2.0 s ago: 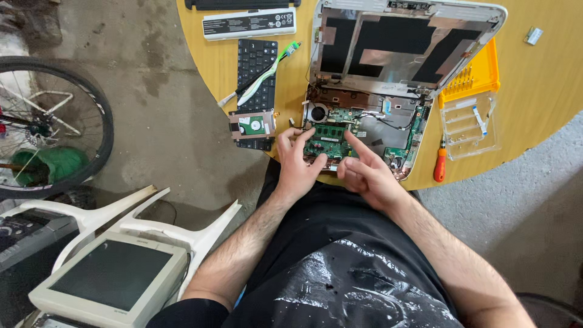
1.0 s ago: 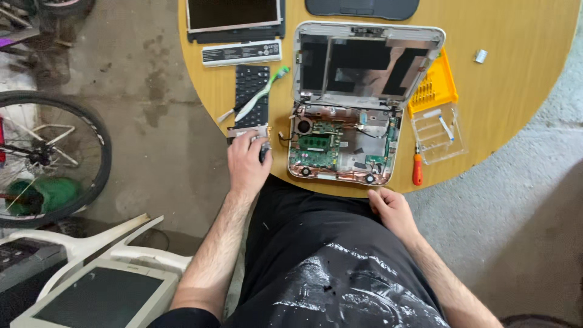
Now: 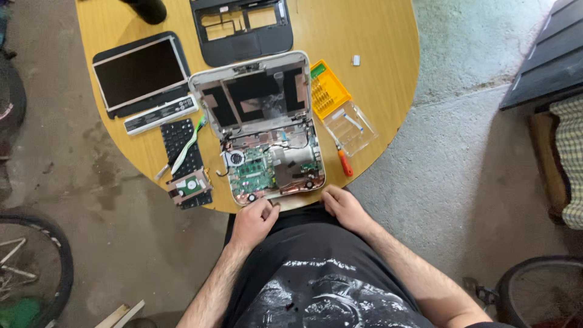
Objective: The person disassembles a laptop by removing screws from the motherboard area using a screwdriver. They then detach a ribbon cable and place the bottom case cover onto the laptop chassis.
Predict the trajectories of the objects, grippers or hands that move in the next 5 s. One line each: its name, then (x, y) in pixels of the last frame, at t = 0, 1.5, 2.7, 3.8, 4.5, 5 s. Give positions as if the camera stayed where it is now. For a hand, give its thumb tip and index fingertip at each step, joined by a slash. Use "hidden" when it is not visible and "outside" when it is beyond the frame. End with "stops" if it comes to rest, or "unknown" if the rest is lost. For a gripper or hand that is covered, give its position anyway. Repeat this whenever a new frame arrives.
short white ribbon cable with blue ends: (353, 122) (354, 122) (334, 145) (328, 155) stops
long white ribbon cable: (361, 115) (361, 115) (361, 115) (339, 136) (282, 190) (283, 191)
left hand: (280, 208)/(268, 215) (286, 192)/(279, 199) (311, 183)/(307, 181) (308, 178)/(307, 174) (297, 197)/(297, 191) (286, 197)/(286, 192)
right hand: (322, 194)/(322, 207) (362, 130)/(366, 131) (343, 159)/(345, 152) (357, 153)/(361, 152) (297, 200)/(292, 189) (294, 194)/(292, 192)

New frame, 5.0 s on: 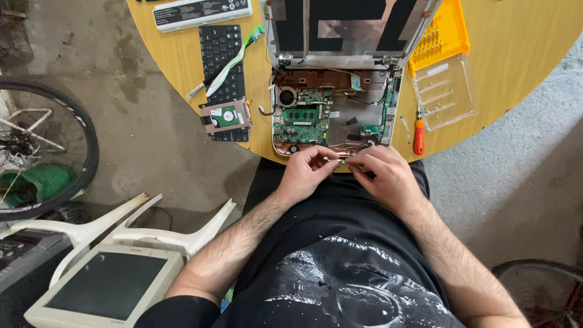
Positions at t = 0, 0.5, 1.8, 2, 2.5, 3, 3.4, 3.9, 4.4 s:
orange-red screwdriver: (419, 134) (419, 134) (363, 131) (355, 137) (347, 143) (347, 143) (347, 146) (345, 144) (374, 135)
long white ribbon cable: (339, 160) (341, 164) (302, 146) (298, 138) (296, 132) stops
left hand: (337, 162)/(337, 155) (334, 159)/(332, 151) (329, 152)/(318, 155) (327, 152)/(317, 156) (327, 149)/(316, 154) (327, 150)/(318, 154) (326, 151)/(317, 155) (327, 149)/(317, 154) (328, 149)/(319, 150)
right hand: (349, 164)/(349, 163) (376, 142)/(379, 141) (338, 126)/(350, 125) (333, 130)/(348, 131) (327, 133)/(341, 138) (327, 132)/(341, 136) (327, 134)/(341, 140) (327, 132)/(339, 137) (345, 129)/(372, 129)

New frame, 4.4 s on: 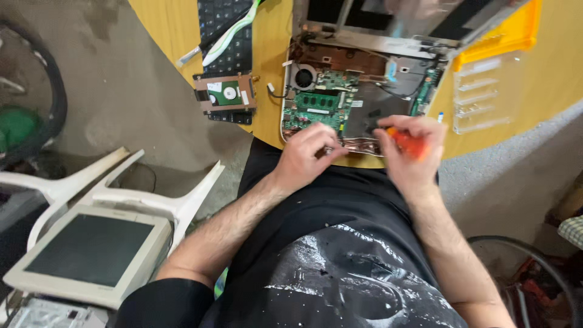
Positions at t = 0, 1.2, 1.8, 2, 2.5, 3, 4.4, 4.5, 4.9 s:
orange-red screwdriver: (405, 141) (443, 111) stops
long white ribbon cable: (328, 149) (352, 143) (350, 137) (349, 134) (348, 132) hidden hidden hidden hidden
left hand: (349, 149)/(338, 149) (348, 143)/(347, 139) (347, 136)/(349, 132) (346, 133)/(349, 132) (341, 132)/(342, 127) (349, 136)/(346, 122) stops
right hand: (371, 129)/(404, 134) (360, 142)/(357, 142) (357, 136)/(354, 134) (356, 132)/(353, 134) (354, 128)/(357, 129) (357, 118)/(356, 118) stops

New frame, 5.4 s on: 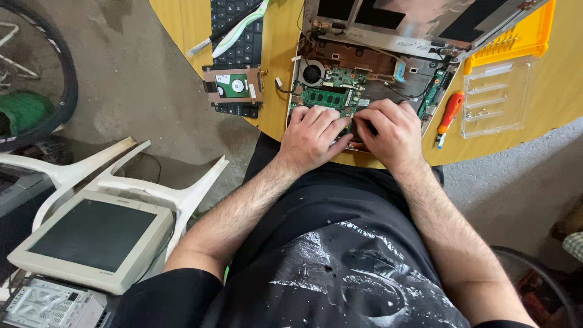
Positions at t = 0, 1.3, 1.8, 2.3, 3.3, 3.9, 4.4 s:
orange-red screwdriver: (449, 114) (464, 123) (385, 143) (380, 143) stops
left hand: (352, 133)/(347, 120) (361, 148)/(355, 123) (358, 144)/(354, 120) (358, 142)/(356, 118) stops
right hand: (360, 114)/(359, 117) (445, 144)/(473, 119) (366, 132)/(375, 133) (365, 130)/(371, 133) (362, 132)/(369, 137) (362, 134)/(368, 139) (363, 130)/(370, 135)

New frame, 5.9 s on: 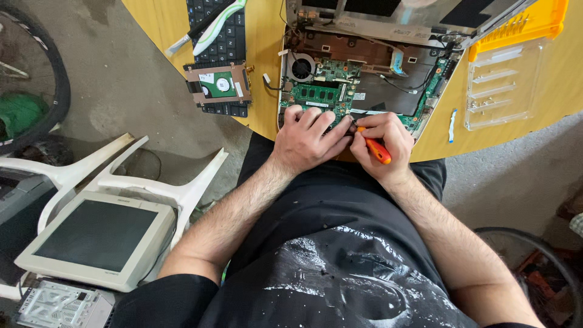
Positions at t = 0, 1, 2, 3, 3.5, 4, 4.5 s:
orange-red screwdriver: (374, 147) (375, 144) (376, 146) (481, 158) (453, 157) (455, 141) (441, 136)
long white ribbon cable: hidden hidden hidden (375, 115) (391, 114) hidden hidden
left hand: (350, 136)/(350, 116) (351, 135)/(352, 115) (352, 138)/(349, 117) (351, 134)/(350, 117) (381, 115)/(373, 114) (387, 116)/(389, 110) (393, 122)/(395, 115)
right hand: (356, 129)/(363, 136) (357, 127)/(365, 133) (358, 131)/(366, 137) (459, 143)/(466, 147) (445, 145)/(432, 153) (453, 130)/(443, 132) (438, 129)/(434, 128)

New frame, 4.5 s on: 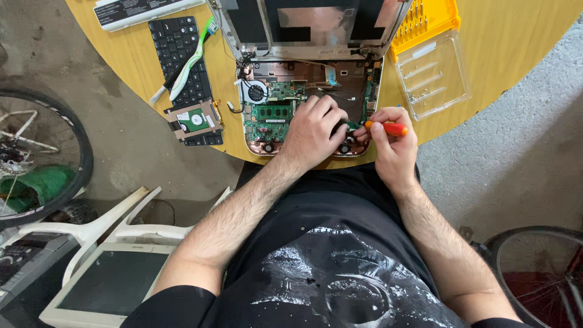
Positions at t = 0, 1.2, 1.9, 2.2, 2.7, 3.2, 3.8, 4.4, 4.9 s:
orange-red screwdriver: (384, 128) (381, 134) (370, 139) (367, 141) (371, 140) (361, 146) stops
left hand: (344, 125)/(344, 118) (346, 126)/(346, 117) (339, 125)/(336, 122) (334, 124)/(332, 124) (337, 124)/(334, 124) (335, 122)/(330, 125) stops
right hand: (378, 122)/(378, 122) (373, 127)/(375, 126) (354, 134)/(360, 133) (351, 135)/(357, 136) (355, 135)/(360, 136) (345, 140)/(351, 139) stops

